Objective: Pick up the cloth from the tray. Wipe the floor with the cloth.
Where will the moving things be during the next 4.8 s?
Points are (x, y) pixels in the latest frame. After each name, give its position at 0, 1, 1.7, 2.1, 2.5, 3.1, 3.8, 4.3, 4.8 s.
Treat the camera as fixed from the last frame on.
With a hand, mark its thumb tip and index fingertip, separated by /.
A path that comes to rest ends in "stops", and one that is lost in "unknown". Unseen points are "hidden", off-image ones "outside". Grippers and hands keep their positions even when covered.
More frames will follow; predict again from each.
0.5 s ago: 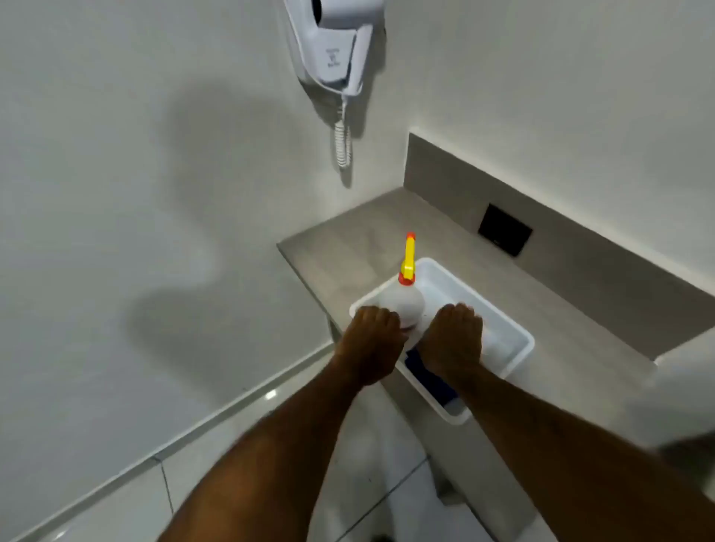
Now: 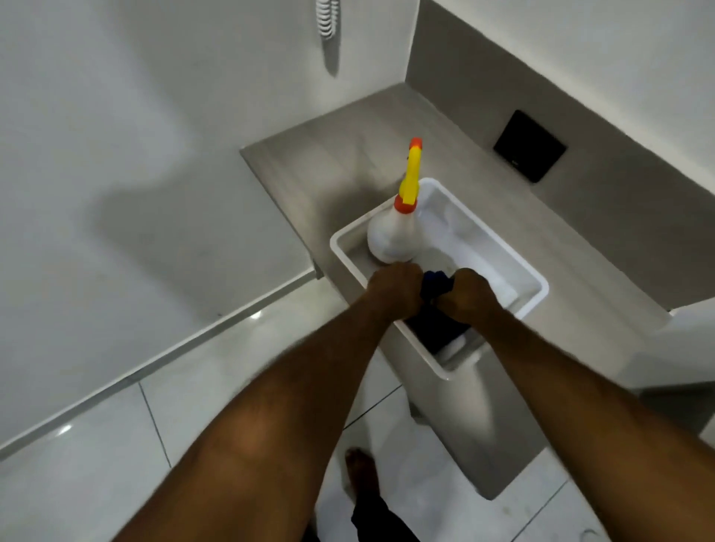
dark blue cloth: (433, 313) (317, 433) (333, 387) (315, 410) (289, 429) (284, 414) (298, 418) (286, 398) (288, 381)
left hand: (421, 298)/(413, 292) (230, 457)/(212, 441) (271, 440)/(248, 405) stops
right hand: (434, 299)/(445, 296) (312, 435)/(317, 422) (325, 393)/(336, 376) (316, 425)/(309, 408) (289, 446)/(279, 426) (279, 431)/(274, 411) (296, 431)/(288, 417) (280, 415)/(275, 396) (278, 396)/(281, 375)

